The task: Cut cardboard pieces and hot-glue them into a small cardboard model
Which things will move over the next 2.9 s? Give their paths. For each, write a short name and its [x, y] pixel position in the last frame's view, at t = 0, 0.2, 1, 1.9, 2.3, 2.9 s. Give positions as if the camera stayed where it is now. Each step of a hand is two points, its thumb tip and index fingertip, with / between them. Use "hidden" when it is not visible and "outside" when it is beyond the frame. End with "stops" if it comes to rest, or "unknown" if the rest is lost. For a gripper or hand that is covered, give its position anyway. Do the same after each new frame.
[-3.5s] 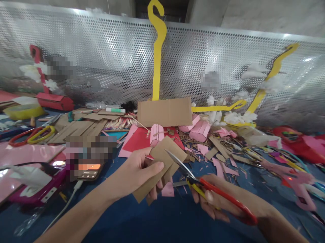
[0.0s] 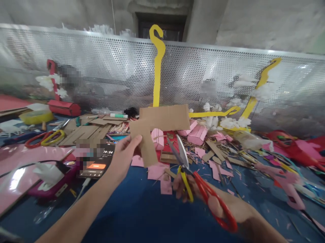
red and yellow handled scissors: [189, 173] [205, 156] [201, 159] stops
notched brown cardboard sheet: [144, 141] [134, 142] hidden [139, 156] stops
narrow cardboard strip: hidden [179, 181] [178, 180] [176, 146] [186, 145] [188, 154]
narrow cardboard strip: [170, 157] [170, 157] [170, 157] [173, 159] [172, 150] [176, 150]
left hand: [142, 136]/[144, 140] [135, 140]/[133, 132] [165, 164]/[163, 155] [166, 160]/[166, 152] [164, 153]/[164, 147] [171, 164]/[165, 156]
right hand: [209, 203]/[177, 185] [203, 159]/[193, 156] [179, 188]/[179, 184] [185, 150]/[184, 150] [191, 150]/[188, 151] [183, 156]/[182, 160]

